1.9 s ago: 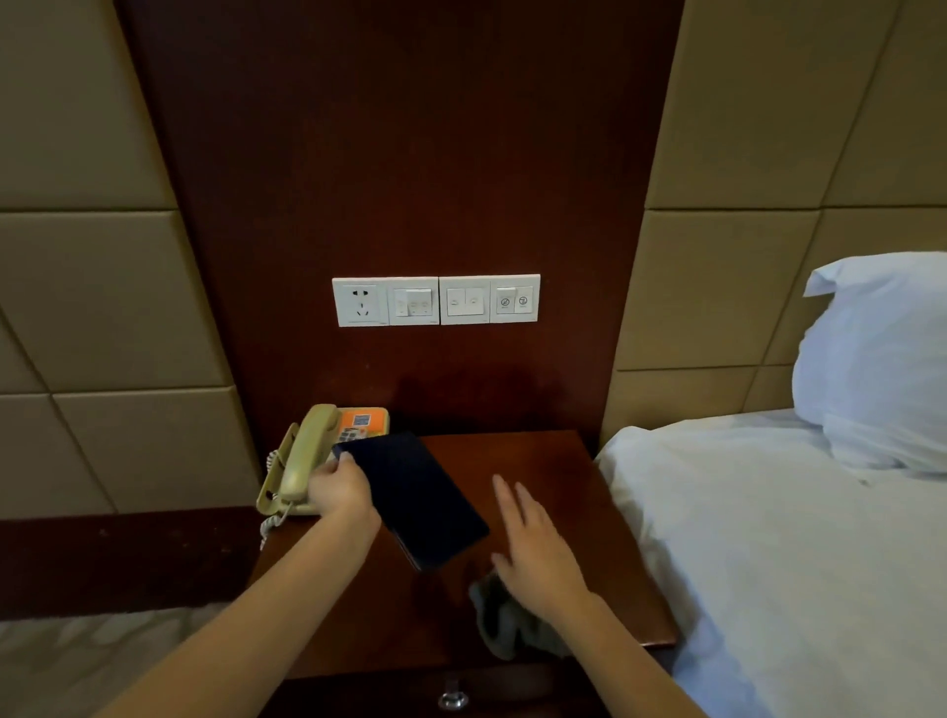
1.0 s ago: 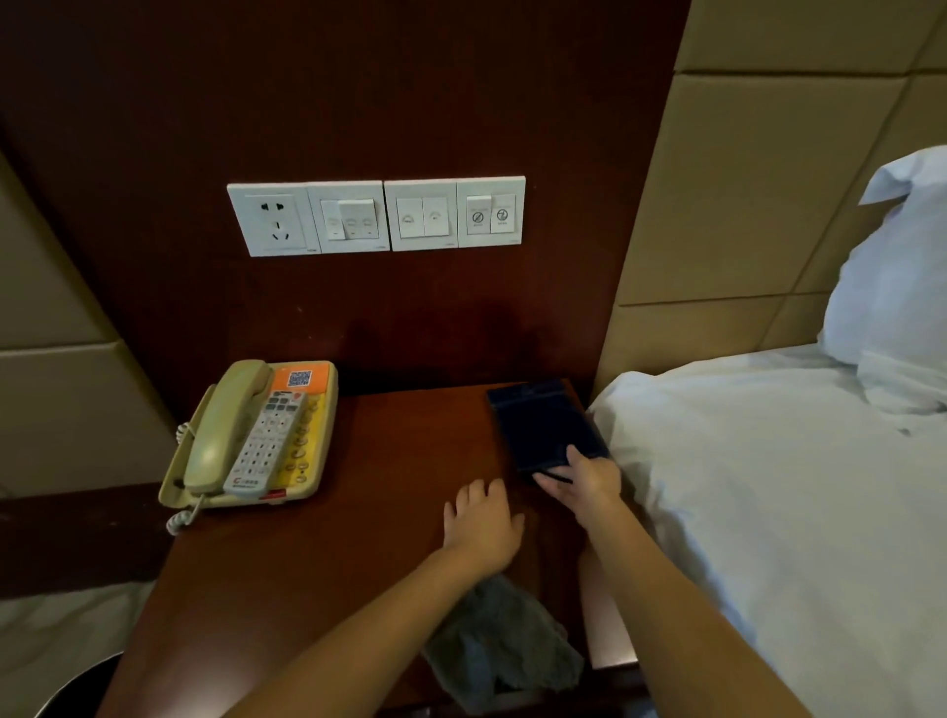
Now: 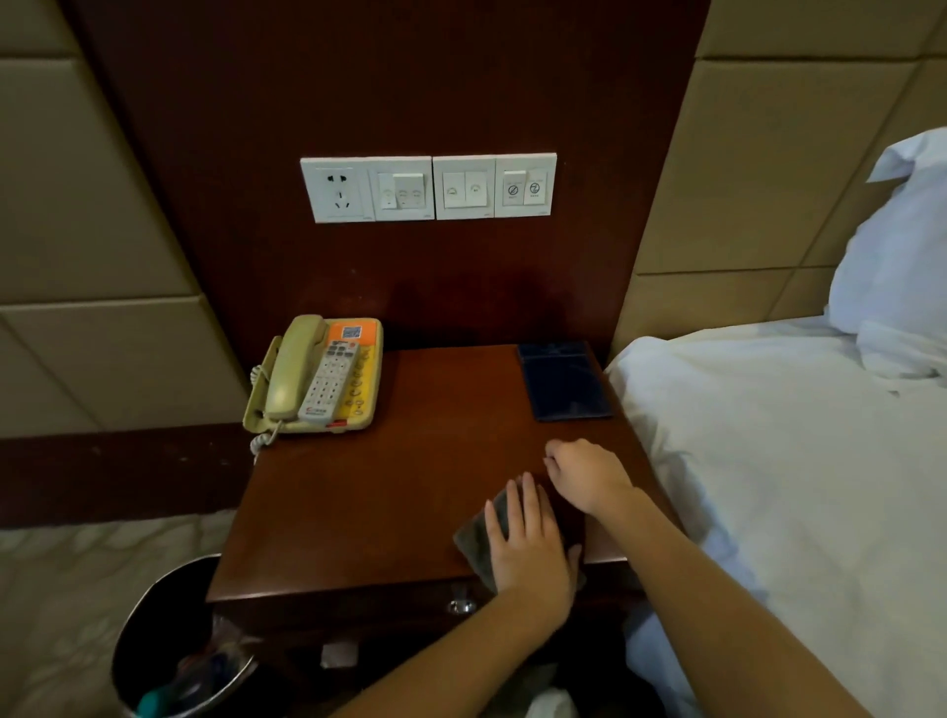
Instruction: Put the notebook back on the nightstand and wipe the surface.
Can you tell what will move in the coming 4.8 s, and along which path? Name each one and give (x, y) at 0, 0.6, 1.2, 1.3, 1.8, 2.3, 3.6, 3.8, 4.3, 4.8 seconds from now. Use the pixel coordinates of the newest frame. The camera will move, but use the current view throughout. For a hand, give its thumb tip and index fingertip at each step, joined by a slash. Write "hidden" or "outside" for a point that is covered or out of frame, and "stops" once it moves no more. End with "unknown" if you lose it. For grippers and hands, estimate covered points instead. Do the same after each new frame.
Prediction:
gray rag: (511, 539) (435, 485) (470, 362) (472, 362) (502, 428) (311, 501) (439, 481) (285, 512) (374, 520) (272, 481)
left hand: (573, 533)/(534, 475) (474, 458)/(429, 430) (499, 351)/(476, 330) (501, 352)/(474, 334) (536, 424)/(522, 393) (355, 495)/(345, 447) (477, 482)/(473, 435) (315, 504)/(305, 457) (419, 508)/(405, 456) (305, 466)/(297, 429)
right hand: (545, 453)/(551, 466) (518, 464)/(509, 451) (544, 396)/(563, 371) (544, 396)/(576, 371) (574, 408)/(589, 388) (505, 485)/(500, 472) (515, 493)/(507, 471) (399, 502)/(395, 477) (492, 491)/(478, 468) (382, 446)/(376, 427)

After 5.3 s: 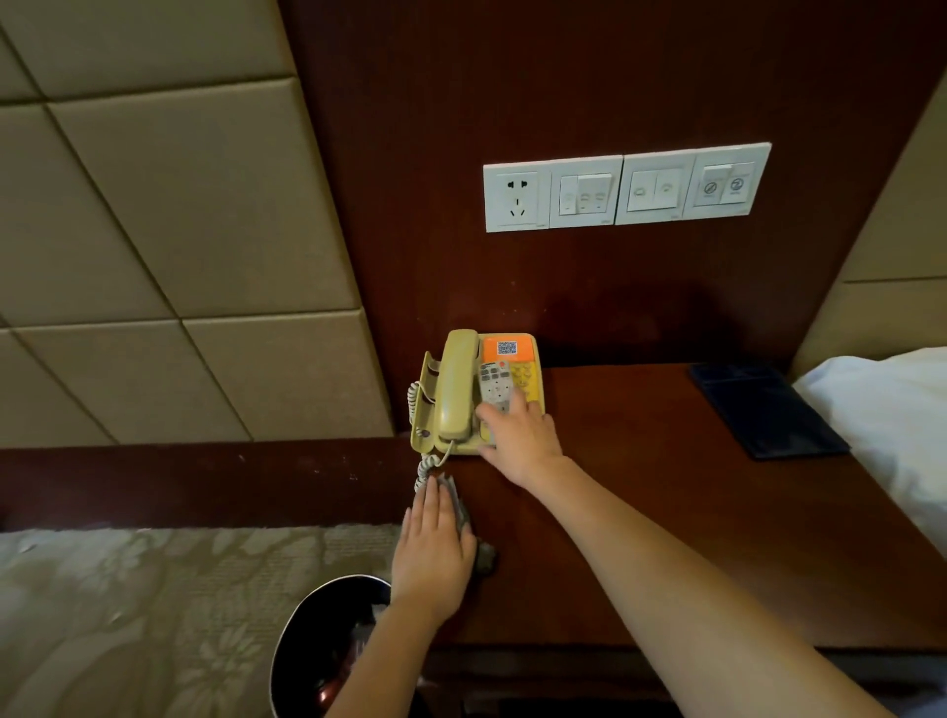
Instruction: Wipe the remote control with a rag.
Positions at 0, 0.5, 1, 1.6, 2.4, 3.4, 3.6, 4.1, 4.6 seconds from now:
gray rag: (451, 533) (488, 558) (664, 355) (572, 246) (663, 330) (917, 457) (941, 549) (843, 480) outside
light gray remote control: (496, 394) (557, 448) (575, 437) (641, 393) (698, 240) (803, 267) (781, 303) (744, 285) (839, 201)
left hand: (464, 512)/(438, 469) (469, 539)/(465, 522) (628, 301)/(553, 234) (536, 191)/(563, 170) (656, 273)/(671, 277) (944, 466)/(883, 208) outside (864, 473)/(800, 295) (938, 322)/outside
right hand: (481, 442)/(481, 408) (560, 453)/(563, 432) (693, 407)/(643, 349) (707, 463)/(655, 299) (736, 419)/(716, 242) (934, 326)/(790, 291) (927, 339)/(738, 360) (877, 252)/(724, 280) outside/(841, 229)

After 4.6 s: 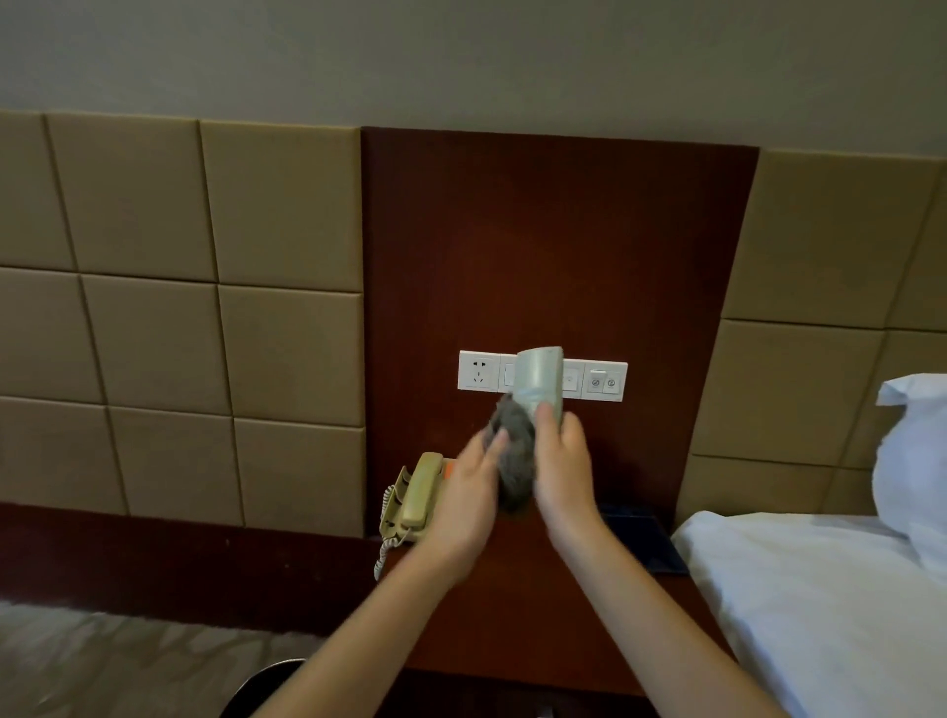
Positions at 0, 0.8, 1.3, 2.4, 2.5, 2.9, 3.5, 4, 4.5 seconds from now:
gray rag: (512, 449) (499, 431) (500, 455) (433, 424) (435, 433) (443, 435) (442, 441) (479, 440) (521, 464)
light gray remote control: (539, 403) (532, 410) (522, 405) (466, 459) (471, 454) (477, 455) (488, 488) (500, 479) (514, 505)
left hand: (507, 429)/(525, 410) (502, 385)/(531, 383) (481, 394)/(512, 392) (432, 378)/(461, 395) (435, 391)/(471, 402) (433, 386)/(455, 390) (451, 384)/(467, 403) (482, 395)/(488, 380) (509, 444)/(518, 399)
right hand: (540, 397)/(526, 410) (526, 410)/(514, 433) (501, 415)/(527, 371) (432, 483)/(463, 413) (446, 477)/(477, 409) (446, 460)/(466, 406) (460, 446)/(438, 453) (500, 431)/(466, 430) (521, 455)/(483, 455)

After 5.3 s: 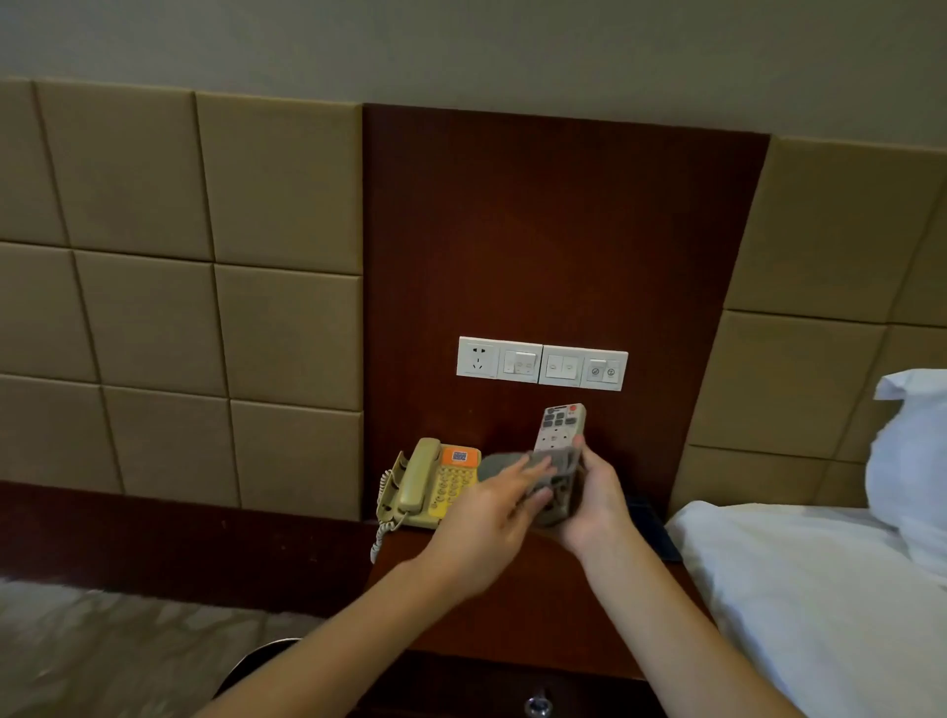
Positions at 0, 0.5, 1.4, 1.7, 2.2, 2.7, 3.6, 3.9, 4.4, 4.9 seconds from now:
gray rag: (530, 483) (468, 458) (543, 489) (496, 522) (477, 452) (480, 474) (513, 380) (532, 418) (484, 511) (633, 587)
light gray remote control: (556, 459) (532, 474) (565, 442) (526, 433) (543, 448) (518, 469) (509, 471) (500, 481) (439, 440) (519, 514)
left hand: (548, 489)/(557, 449) (448, 379)/(469, 398) (540, 479)/(549, 452) (499, 401)/(513, 396) (446, 408)/(466, 404) (474, 419)/(472, 407) (501, 421)/(539, 454) (489, 425)/(530, 464) (415, 402)/(471, 419) (520, 489)/(517, 502)
right hand: (566, 434)/(527, 442) (540, 442)/(514, 447) (573, 413)/(551, 418) (520, 430)/(499, 435) (554, 420)/(515, 418) (525, 432)/(507, 433) (537, 390)/(518, 366) (533, 408)/(519, 379) (481, 476)/(464, 440) (635, 575)/(621, 547)

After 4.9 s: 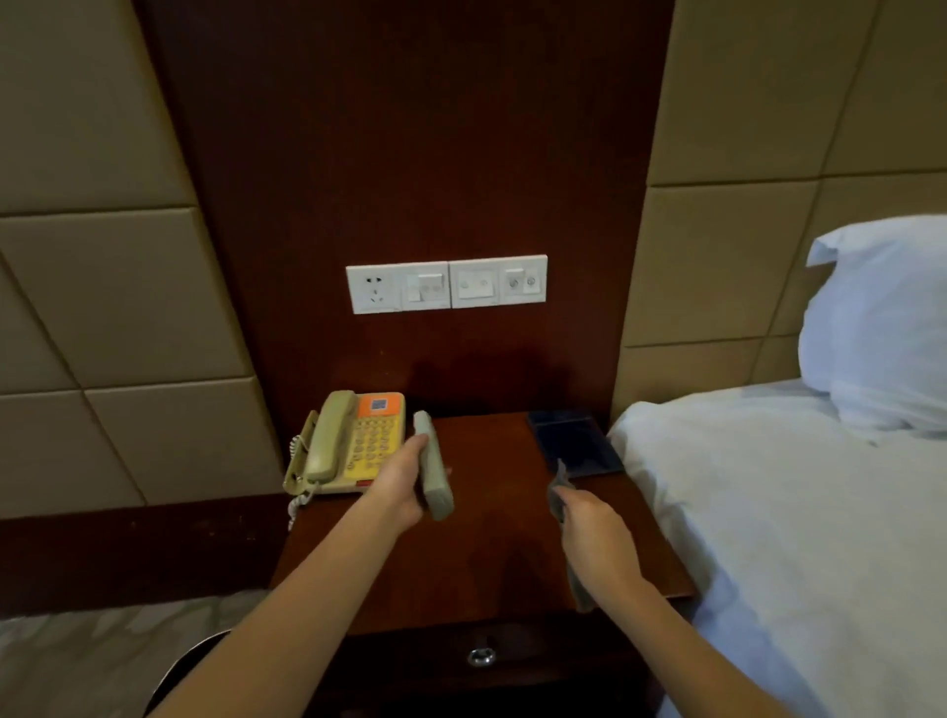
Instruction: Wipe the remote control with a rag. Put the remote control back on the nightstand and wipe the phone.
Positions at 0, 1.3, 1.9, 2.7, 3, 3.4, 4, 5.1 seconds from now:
gray rag: (565, 518) (608, 463) (577, 449) (409, 485) (427, 471) (325, 440) (324, 434) (317, 431)
light gray remote control: (432, 465) (529, 439) stops
left hand: (428, 436)/(432, 449) (545, 425)/(510, 420) (515, 430)/(483, 422) (309, 468)/(276, 465) (312, 479)/(283, 474) (322, 486)/(283, 467) (304, 461)/(317, 450) (311, 457)/(290, 445)
right hand: (566, 506)/(550, 477) (582, 493)/(591, 470) (575, 464)/(579, 453) (395, 503)/(398, 484) (426, 451)/(431, 440) (323, 466)/(318, 446) (331, 468)/(309, 448) (329, 458)/(301, 437)

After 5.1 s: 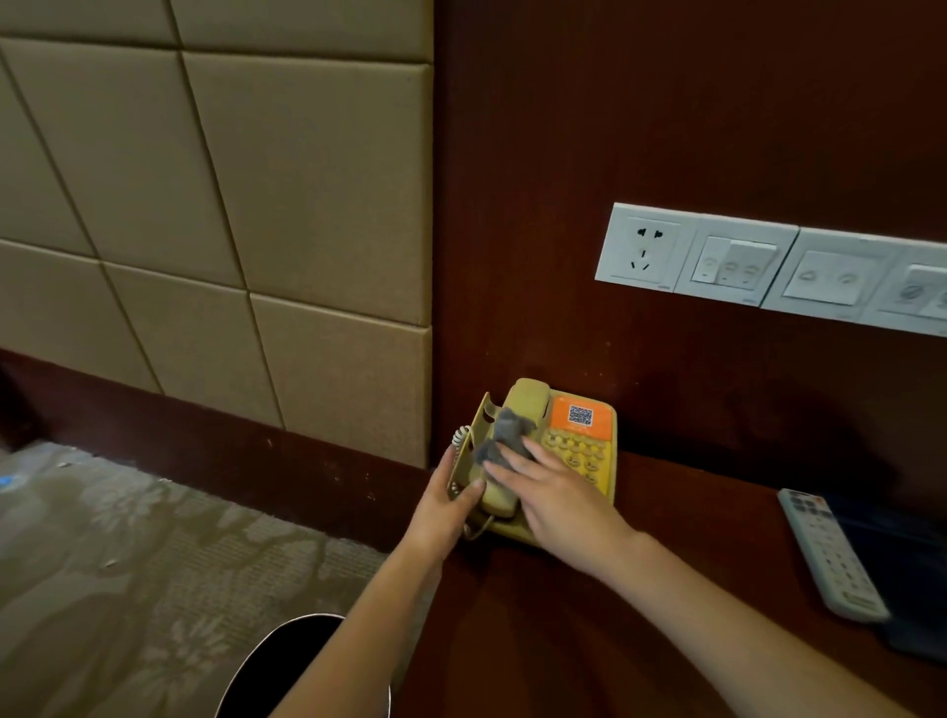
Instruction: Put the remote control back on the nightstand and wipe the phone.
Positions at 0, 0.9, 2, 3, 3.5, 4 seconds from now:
gray rag: (506, 443) (522, 465) (574, 471) (612, 502) (612, 494) (586, 497)
yellow desk telephone: (540, 462) (540, 462) (540, 462) (491, 459) (444, 474) (353, 464)
left hand: (489, 476)/(458, 440) (492, 480)/(493, 483) (481, 478)/(474, 490) (446, 464)/(448, 471) (393, 488)/(396, 488) (291, 496)/(320, 495)
right hand: (516, 490)/(483, 444) (496, 521)/(487, 452) (591, 498)/(564, 448) (553, 499)/(561, 475) (596, 520)/(587, 482) (559, 524)/(557, 485)

